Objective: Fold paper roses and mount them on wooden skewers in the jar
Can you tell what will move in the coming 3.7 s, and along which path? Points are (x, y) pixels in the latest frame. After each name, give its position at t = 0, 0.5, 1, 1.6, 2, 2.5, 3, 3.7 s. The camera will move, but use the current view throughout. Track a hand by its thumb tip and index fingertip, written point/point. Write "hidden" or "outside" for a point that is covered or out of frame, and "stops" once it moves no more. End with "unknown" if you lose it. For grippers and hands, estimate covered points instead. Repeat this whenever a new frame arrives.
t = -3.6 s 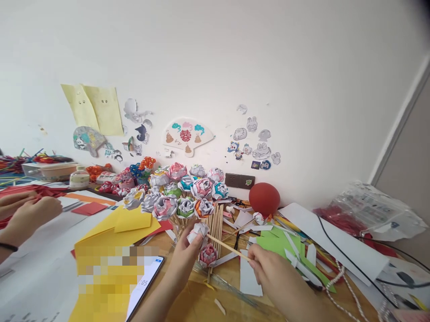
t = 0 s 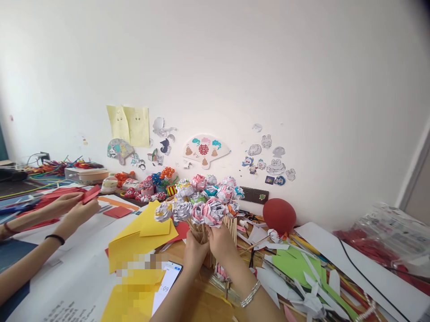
white and pale pink paper rose: (214, 212) (225, 205) (222, 202) (213, 206) stops
right hand: (210, 227)/(204, 227) (211, 227)/(207, 226) (210, 226)/(207, 228) (210, 230)/(206, 233) (210, 232)/(208, 235) (212, 232)/(210, 233) (241, 249)/(236, 249) (219, 217)/(210, 206)

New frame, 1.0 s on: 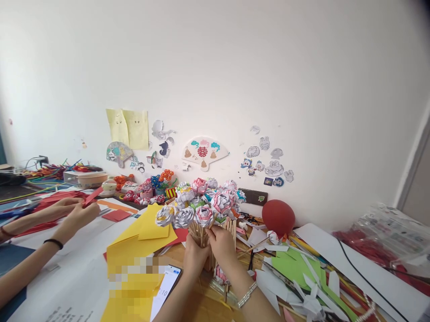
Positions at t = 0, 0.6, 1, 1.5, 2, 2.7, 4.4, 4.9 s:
white and pale pink paper rose: (221, 204) (212, 208) stops
white paper rose on a skewer: (272, 238) (272, 238) (272, 238) (272, 238) (272, 238) (272, 238) (272, 238) (274, 214)
right hand: (209, 229)/(206, 230) (209, 232)/(205, 235) (209, 234)/(208, 237) (211, 234)/(209, 235) (240, 251)/(236, 251) (218, 219)/(209, 209) (251, 238)/(253, 236) unknown

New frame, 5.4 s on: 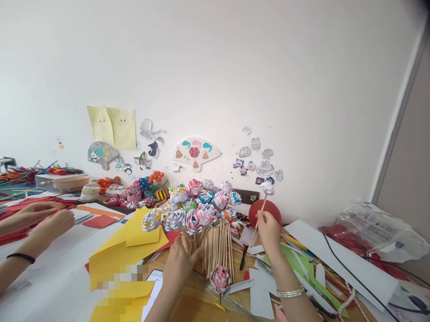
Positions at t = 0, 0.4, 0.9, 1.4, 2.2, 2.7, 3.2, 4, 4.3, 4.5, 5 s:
white paper rose on a skewer: (267, 187) (248, 129) (208, 173) (212, 180) (212, 183) (217, 161) (217, 182) (211, 186) stops
pink and white paper rose: (220, 278) (220, 278) (220, 278) (220, 278) (220, 278) (220, 278) (220, 278) (220, 278) (220, 278) (219, 280) (211, 265)
left hand: (199, 245)/(184, 238) (200, 243)/(191, 232) (200, 244)/(192, 236) (200, 244)/(192, 233) (202, 242)/(192, 233) (202, 242)/(192, 234) (202, 243)/(193, 233) (202, 243)/(192, 234) (199, 245)/(186, 237) (199, 253)/(191, 258) (218, 265)/(214, 265)
right hand: (261, 211)/(256, 220) (231, 162)/(228, 168) (208, 187)/(213, 191) (210, 185)/(207, 175) (209, 189)/(208, 179) (215, 164)/(216, 157) (216, 186)/(216, 179) (227, 179)/(223, 171) (225, 258)/(224, 234) (219, 301)/(216, 267) (228, 263)/(227, 250)

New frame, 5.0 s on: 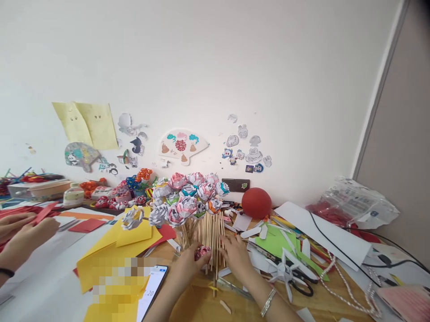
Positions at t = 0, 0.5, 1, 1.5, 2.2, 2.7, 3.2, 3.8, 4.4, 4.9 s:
pink and white paper rose: (202, 255) (203, 247) (202, 243) (199, 242) (201, 243) (207, 246) (203, 244) (209, 246) (213, 251) (211, 250)
wooden skewer: hidden (236, 219) (248, 234) (235, 240) (236, 243) (242, 248) (255, 227) (272, 198) (267, 231) (269, 236)
left hand: (210, 253)/(206, 254) (204, 238)/(206, 243) (199, 233)/(205, 239) (199, 237)/(203, 242) (201, 237)/(203, 239) (209, 242)/(206, 246) (206, 243)/(207, 239) (204, 240)/(211, 237) (207, 246)/(214, 241) (206, 247)/(214, 239)
right hand: (221, 250)/(220, 239) (242, 231)/(237, 224) (253, 240)/(256, 247) (245, 235)/(250, 248) (248, 240)/(255, 254) (265, 253)/(263, 263) unknown

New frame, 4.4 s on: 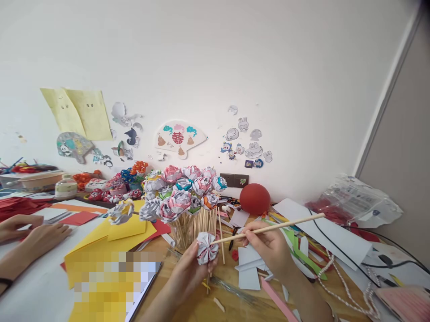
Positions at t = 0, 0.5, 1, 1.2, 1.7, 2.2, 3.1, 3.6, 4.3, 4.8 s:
pink and white paper rose: (206, 248) (204, 247) (208, 253) (209, 252) (205, 251) (201, 251) (198, 243) (241, 215) (208, 225) (204, 211)
wooden skewer: (265, 229) (268, 235) (269, 249) (267, 244) (267, 244) (261, 273) (223, 262) (207, 222) hidden hidden
left hand: (200, 243)/(209, 238) (199, 244)/(208, 235) (202, 250)/(213, 240) (202, 249)/(212, 240) (198, 247)/(209, 239) (194, 253)/(206, 236) (194, 254)/(201, 227) (176, 241)/(168, 240) (186, 229)/(177, 220) (187, 229)/(177, 219)
right hand: (247, 230)/(243, 237) (241, 238)/(236, 246) (239, 249)/(236, 261) (239, 243)/(235, 255) (235, 248)/(232, 258) (226, 260)/(219, 265) (231, 282)/(244, 282) (211, 222)/(206, 224) (192, 221)/(193, 217) (189, 219)/(188, 215)

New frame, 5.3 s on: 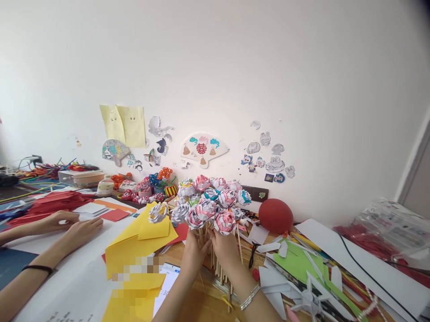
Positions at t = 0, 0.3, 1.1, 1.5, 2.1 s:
pink and white paper rose: (225, 222) (222, 226) (231, 220) (232, 217) (239, 211)
left hand: (209, 238)/(200, 225) (208, 238)/(200, 227) (179, 227)/(182, 226) (183, 226)/(185, 227) (191, 227)/(193, 227)
right hand: (211, 229)/(210, 227) (210, 231)/(210, 233) (217, 228)/(213, 229) (216, 228)/(214, 228) (207, 232)/(214, 215)

